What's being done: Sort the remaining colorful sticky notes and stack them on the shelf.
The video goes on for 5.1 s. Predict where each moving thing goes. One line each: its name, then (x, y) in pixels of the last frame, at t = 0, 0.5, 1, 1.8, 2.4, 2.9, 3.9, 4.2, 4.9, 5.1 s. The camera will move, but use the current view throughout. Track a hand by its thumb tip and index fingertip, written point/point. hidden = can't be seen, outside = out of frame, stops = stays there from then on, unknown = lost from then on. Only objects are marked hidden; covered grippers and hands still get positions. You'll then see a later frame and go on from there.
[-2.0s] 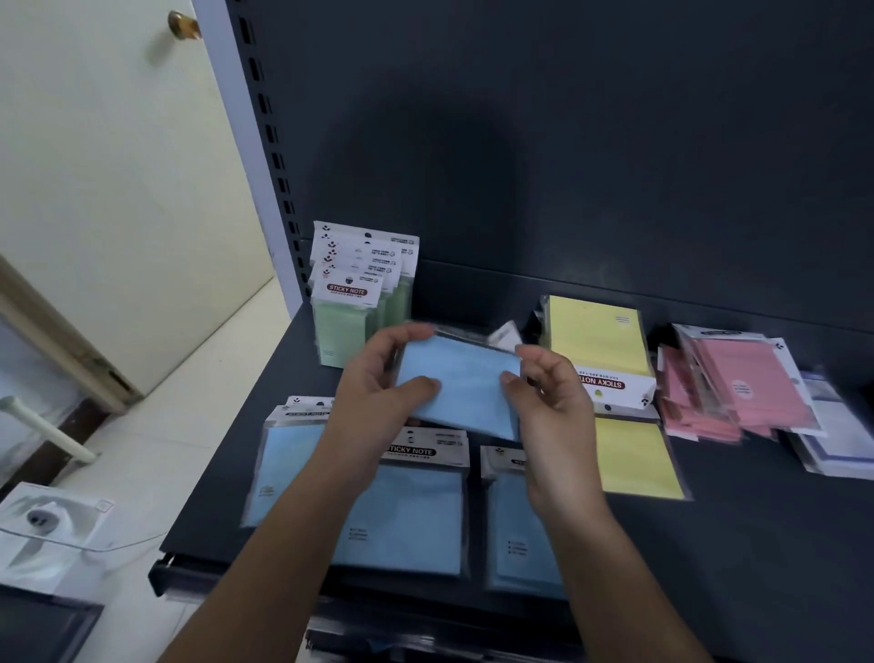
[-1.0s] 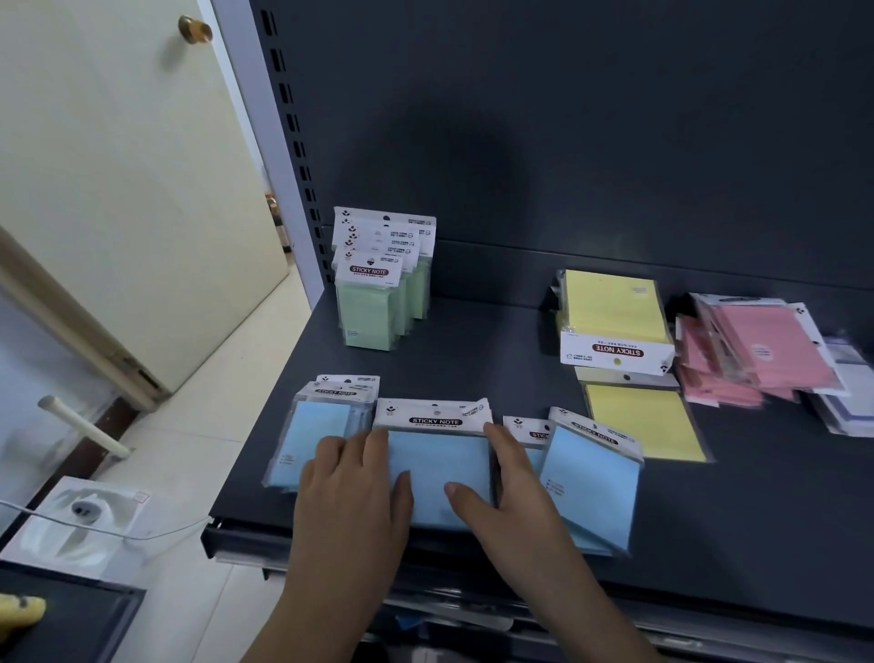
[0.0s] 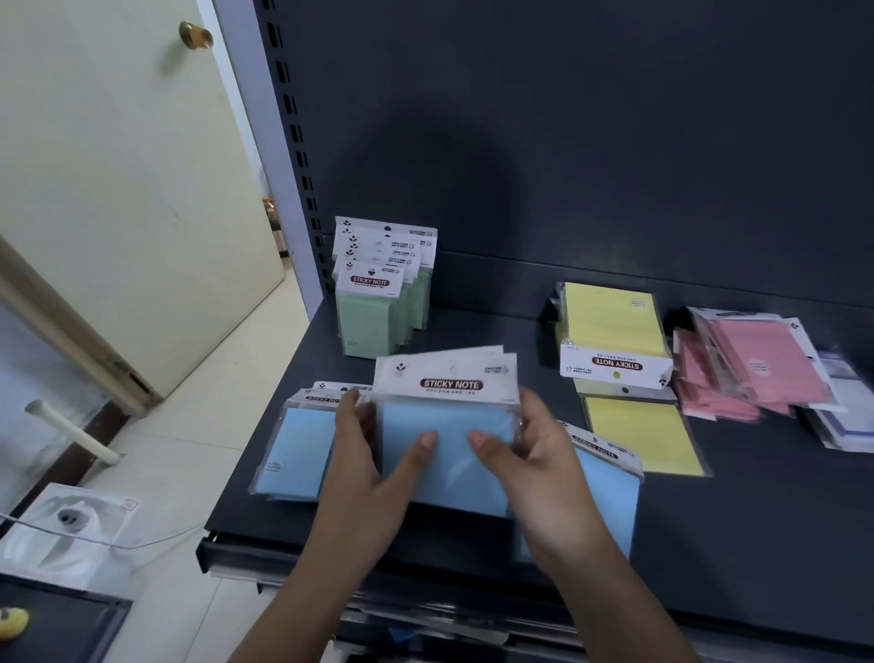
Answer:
wide blue sticky note pack: (447, 440) (442, 382) (472, 335) (498, 290) (500, 293) (494, 293) (504, 247) stops
stack of medium blue sticky note packs: (605, 495) (605, 495) (605, 495) (605, 495) (605, 495) (605, 495) (545, 478) (517, 417) (489, 319) (489, 311)
left hand: (433, 433)/(389, 382) (429, 399)/(401, 349) (444, 346)/(424, 292) (477, 313)/(450, 274) (469, 317)/(453, 286) (474, 320)/(440, 293) (519, 452)/(498, 413) (487, 421)/(489, 380) (474, 335)/(453, 283) (489, 334)/(452, 282)
right hand: (464, 434)/(469, 384) (469, 393)/(486, 345) (497, 344)/(521, 316) (521, 282)/(559, 246) (534, 282)/(562, 260) (532, 283)/(565, 259) (544, 465)/(560, 451) (521, 435)/(550, 385) (491, 334)/(521, 293) (493, 332)/(529, 287)

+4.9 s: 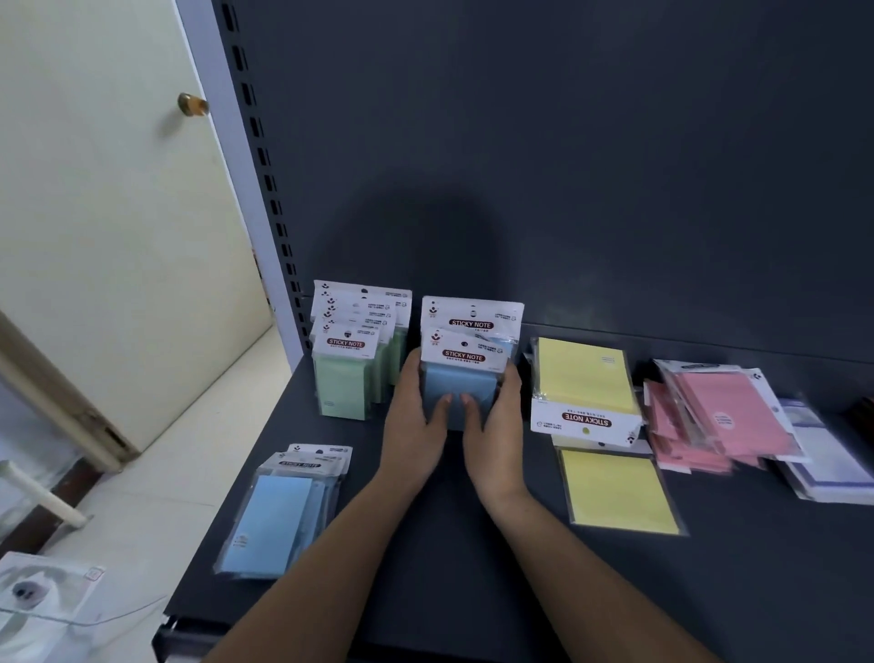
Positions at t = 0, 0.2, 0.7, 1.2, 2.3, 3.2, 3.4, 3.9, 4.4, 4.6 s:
stack of medium blue sticky note packs: (460, 380) (461, 375) (465, 368) (465, 369) (472, 323) stops
stack of narrow blue sticky note packs: (280, 514) (280, 514) (280, 514) (280, 514) (309, 494) (453, 413) (463, 389) (465, 380) stops
left hand: (448, 393)/(427, 343) (463, 392)/(426, 341) (463, 397)/(430, 351) (453, 407)/(419, 360) (293, 479)/(294, 461) (438, 436)/(439, 370) (452, 410)/(442, 357) (449, 411)/(435, 378) (463, 408)/(421, 359) (462, 409)/(422, 360)
right hand: (465, 393)/(493, 351) (467, 390)/(501, 345) (472, 394)/(512, 354) (469, 408)/(513, 366) (311, 496)/(313, 459) (460, 435)/(477, 381) (473, 405)/(489, 360) (471, 403)/(500, 365) (468, 407)/(504, 364) (468, 410)/(500, 366)

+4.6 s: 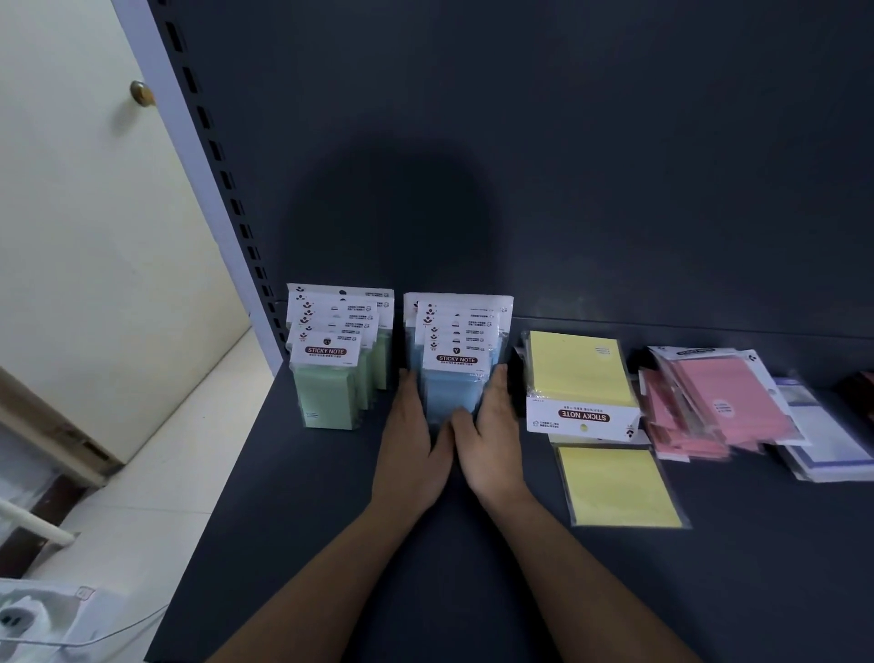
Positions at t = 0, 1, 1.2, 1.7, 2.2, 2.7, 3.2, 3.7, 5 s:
wide yellow sticky note pack: (580, 383) (609, 389) (629, 393) (683, 475) (629, 607) (555, 581) (628, 619) (628, 619) hidden
wide yellow sticky note pack: (617, 484) (617, 484) (617, 484) (617, 484) (617, 484) (617, 484) (614, 482) (642, 522) (528, 529)
left hand: (454, 411)/(409, 361) (552, 408)/(538, 397) (553, 406)/(561, 431) (547, 448)/(525, 471) (538, 468)/(532, 492) (455, 456)/(460, 452) (587, 486)/(583, 464) (597, 471)/(602, 455) (489, 497)/(474, 463)
right hand: (460, 411)/(491, 362) (637, 439)/(644, 413) (636, 414)/(641, 407) (629, 440)/(628, 428) (544, 485)/(559, 487) (524, 497)/(546, 441) (624, 483)/(640, 451) (671, 488)/(697, 473) (586, 484)/(595, 470)

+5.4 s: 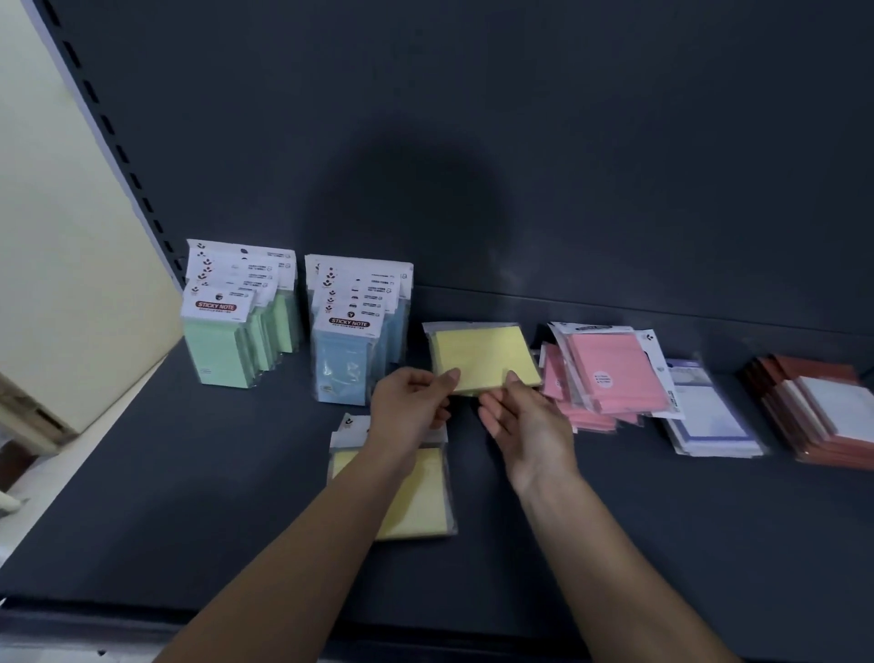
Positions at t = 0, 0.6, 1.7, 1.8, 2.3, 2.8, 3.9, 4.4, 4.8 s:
wide yellow sticky note pack: (483, 357) (454, 413) (404, 496) (404, 496) (404, 496) hidden hidden hidden hidden
wide yellow sticky note pack: hidden (485, 357) (485, 357) (486, 360) (451, 422) (381, 499) (344, 480) stops
narrow yellow sticky note pack: hidden hidden hidden hidden (474, 357) (474, 357) (474, 356) (492, 406) (500, 490)
left hand: (455, 369)/(443, 382) (415, 429)/(411, 378) (436, 400)/(430, 372) (455, 375)/(445, 363) (412, 433)/(420, 396) (340, 484)/(338, 457) (457, 388)/(456, 362) (480, 418)/(467, 402) (484, 468)/(483, 428)
right hand: (502, 373)/(499, 377) (492, 424)/(512, 421) (519, 400)/(530, 365) (514, 396)/(530, 362) (502, 414)/(510, 393) (434, 487)/(412, 451) (485, 402)/(490, 363) (498, 415)/(512, 408) (500, 490)/(504, 431)

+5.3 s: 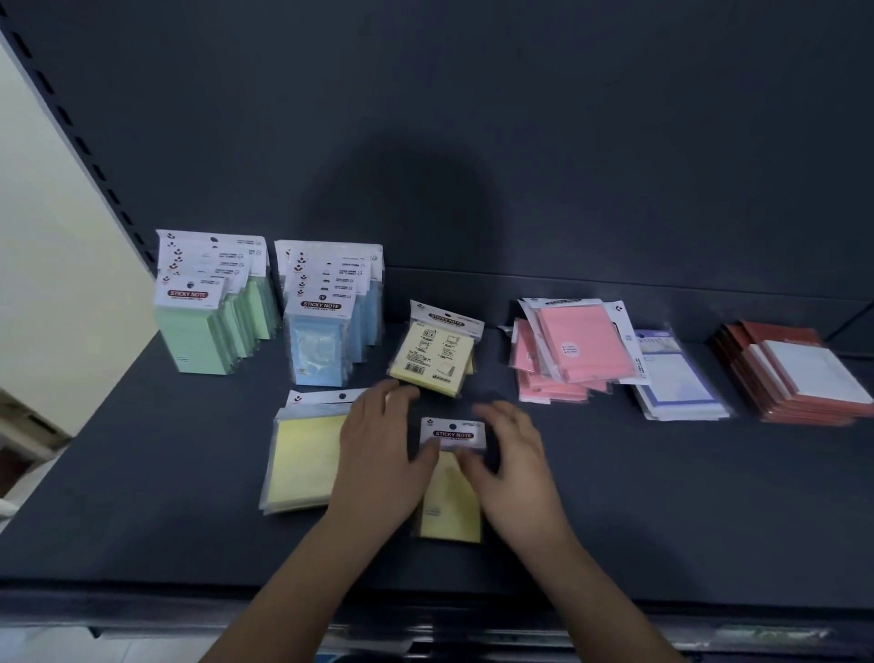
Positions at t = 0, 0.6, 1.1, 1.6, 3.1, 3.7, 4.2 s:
narrow yellow sticky note pack: (452, 485) (453, 462) (453, 462) (453, 462) hidden hidden hidden
square yellow sticky note pack: (436, 349) (458, 375) (566, 475) (566, 487) (586, 482) stops
narrow yellow sticky note pack: hidden hidden (449, 341) (449, 341) (454, 483) (453, 492) (453, 492)
left hand: (431, 433)/(416, 386) (449, 361)/(421, 349) (544, 404)/(545, 427) (522, 429)/(519, 378) (440, 463)/(440, 429) (436, 393)/(414, 356) (421, 353)/(418, 338)
right hand: (458, 439)/(470, 395) (481, 405)/(479, 383) (599, 448)/(562, 442) (581, 444)/(607, 396) (474, 460)/(464, 424) (455, 389)/(461, 360) (471, 361)/(476, 355)

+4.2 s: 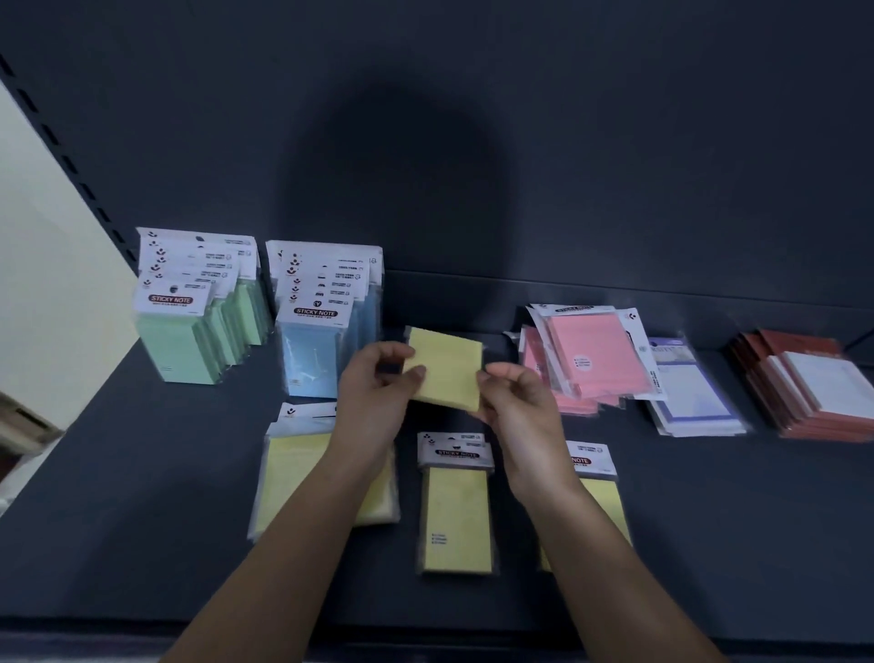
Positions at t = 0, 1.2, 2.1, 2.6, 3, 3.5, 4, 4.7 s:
wide yellow sticky note pack: (303, 474) (356, 468) (360, 420) (450, 324) stops
square yellow sticky note pack: (444, 369) (590, 505) (590, 505) (590, 505) (590, 505) (590, 505) (590, 505) (618, 516)
left hand: (422, 365)/(419, 350) (356, 419)/(352, 392) (312, 429)/(290, 388) (417, 339)/(409, 290) (422, 335)/(403, 299) (432, 342)/(394, 302) (462, 415)/(469, 382) (579, 495)/(571, 449)
right hand: (476, 374)/(481, 368) (418, 478)/(411, 440) (412, 417)/(402, 370) (487, 320)/(494, 283) (464, 345)/(477, 317) (462, 346)/(491, 318) (558, 461)/(552, 413) (622, 516)/(618, 502)

